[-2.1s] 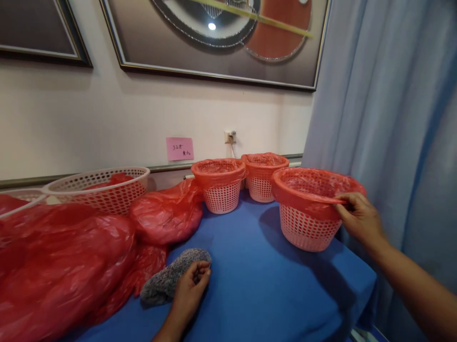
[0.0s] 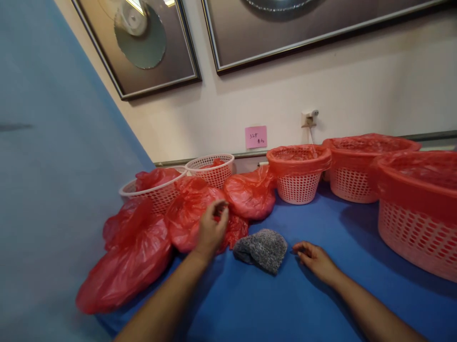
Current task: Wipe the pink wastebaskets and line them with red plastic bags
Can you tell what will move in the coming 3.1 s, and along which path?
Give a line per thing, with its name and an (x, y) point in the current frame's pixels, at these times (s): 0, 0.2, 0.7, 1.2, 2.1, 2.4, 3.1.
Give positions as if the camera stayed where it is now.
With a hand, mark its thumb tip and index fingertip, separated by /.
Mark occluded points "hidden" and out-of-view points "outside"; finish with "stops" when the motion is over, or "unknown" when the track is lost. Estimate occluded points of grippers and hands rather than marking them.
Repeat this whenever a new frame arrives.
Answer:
unlined pale pink wastebasket: (212, 172) (212, 172) (212, 172) (214, 167) (215, 150) (215, 131) (316, 235)
filled red plastic bag: (216, 168) (216, 168) (216, 168) (215, 163) (218, 149) (220, 129) (312, 237)
left hand: (225, 210)/(225, 202) (178, 185)/(175, 177) (168, 192)/(166, 191) (193, 169)/(191, 165) (207, 160)/(209, 162) (201, 148)/(201, 152) (288, 289)/(293, 292)
right hand: (296, 254)/(292, 252) (295, 254)/(292, 253) (294, 252)/(291, 251) (294, 254)/(290, 254) (291, 252)/(288, 252) (291, 253)/(288, 253) (398, 278)/(372, 270)

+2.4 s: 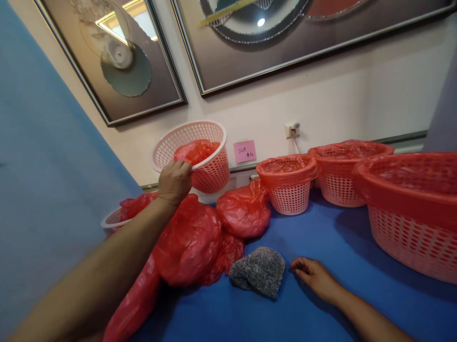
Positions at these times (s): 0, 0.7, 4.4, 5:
unlined pale pink wastebasket: (196, 160) (310, 259) hidden (287, 242)
gray cleaning cloth: (258, 271) (258, 271) (258, 271) (300, 319)
filled red plastic bag: (200, 160) (306, 261) hidden (208, 192)
left hand: (190, 171)/(190, 174) (284, 329)/(290, 333) unknown
right hand: (293, 272)/(290, 273) (393, 305)/(366, 297) (284, 310)/(274, 292) (318, 333)/(297, 288)

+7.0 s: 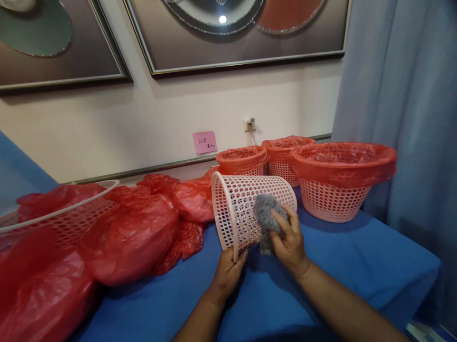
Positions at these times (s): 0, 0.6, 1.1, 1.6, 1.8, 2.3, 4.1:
unlined pale pink wastebasket: (250, 209) (248, 208) (246, 209) (247, 206) (245, 210) (242, 203) (258, 205)
gray cleaning cloth: (268, 219) (270, 216) (292, 213) (258, 234) (284, 216) (270, 224) (260, 243)
left hand: (250, 250)/(255, 243) (252, 250)/(256, 240) (251, 253)/(257, 241) (251, 255)/(260, 244) (253, 259)/(264, 248) (253, 237)/(254, 241) (252, 257)/(251, 244)
right hand: (275, 228)/(272, 211) (272, 230)/(272, 209) (293, 207)/(293, 200) (266, 248)/(252, 239) (285, 219)/(281, 205) (276, 237)/(270, 219) (266, 270)/(252, 254)

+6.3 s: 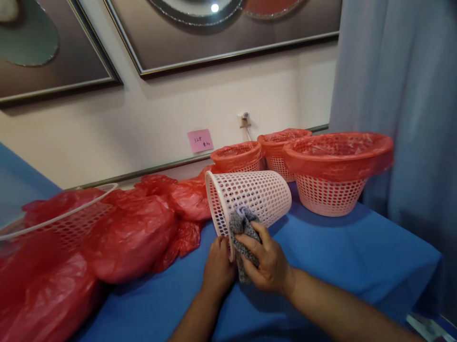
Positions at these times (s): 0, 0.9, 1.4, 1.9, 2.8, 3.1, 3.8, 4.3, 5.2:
unlined pale pink wastebasket: (246, 202) (243, 202) (241, 202) (238, 205) (236, 205) (242, 201) (235, 204) (232, 208) (235, 205)
gray cleaning cloth: (244, 239) (245, 239) (240, 227) (283, 203) (258, 212) (243, 242) (248, 218) (277, 205) (276, 202)
left hand: (238, 252)/(239, 244) (239, 252)/(246, 236) (241, 250)/(248, 238) (232, 251)/(242, 232) (243, 249)/(250, 239) (241, 250)/(241, 236) (240, 250)/(244, 234) (243, 248)/(248, 232) (235, 243)/(239, 232)
right hand: (247, 259)/(236, 238) (253, 253)/(243, 235) (243, 241)/(232, 220) (287, 190)/(286, 182) (262, 218)/(257, 202) (249, 261)/(234, 245) (254, 235)/(243, 220) (272, 198)/(283, 181) (278, 204)/(276, 188)

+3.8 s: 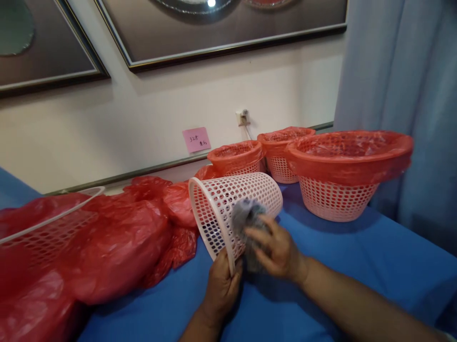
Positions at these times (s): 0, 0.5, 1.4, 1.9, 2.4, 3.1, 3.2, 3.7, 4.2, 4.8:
gray cleaning cloth: (250, 229) (280, 211) (279, 208) (242, 246) (259, 216) (285, 208) (283, 211) (283, 209) (248, 252) (273, 214)
left hand: (240, 264)/(244, 245) (244, 262)/(249, 243) (235, 256)/(238, 242) (243, 263)/(248, 245) (243, 260)/(251, 247) (239, 265)/(243, 250) (241, 266)/(247, 251) (240, 267)/(251, 251) (245, 265)/(244, 247) (233, 269)/(244, 251)
right hand: (257, 248)/(245, 231) (275, 203)/(287, 185) (282, 210)/(279, 192) (255, 271)/(238, 248) (268, 233)/(257, 210) (284, 204)/(284, 190) (283, 206)/(282, 190) (284, 209)/(282, 191) (260, 274)/(239, 253) (275, 214)/(279, 188)

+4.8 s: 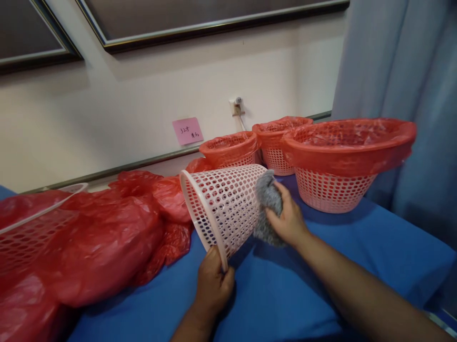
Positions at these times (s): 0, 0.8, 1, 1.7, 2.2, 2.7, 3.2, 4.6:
unlined pale pink wastebasket: (225, 207) (230, 205) (232, 201) (221, 211) (226, 209) (229, 207) (226, 211) (231, 206)
gray cleaning cloth: (268, 208) (257, 211) (240, 249) (267, 207) (281, 206) (240, 257) (283, 204) (246, 232)
left hand: (227, 266)/(238, 247) (230, 263)/(244, 244) (239, 265)/(238, 242) (235, 262)/(240, 245) (239, 262)/(246, 250) (239, 273)/(236, 248) (229, 265)/(233, 248) (225, 261)/(229, 247)
right hand: (270, 209)/(274, 181) (263, 228)/(253, 204) (258, 273)/(233, 257) (269, 211)/(264, 190) (279, 197)/(278, 184) (258, 283)/(233, 268) (283, 193)/(282, 181) (259, 247)/(243, 225)

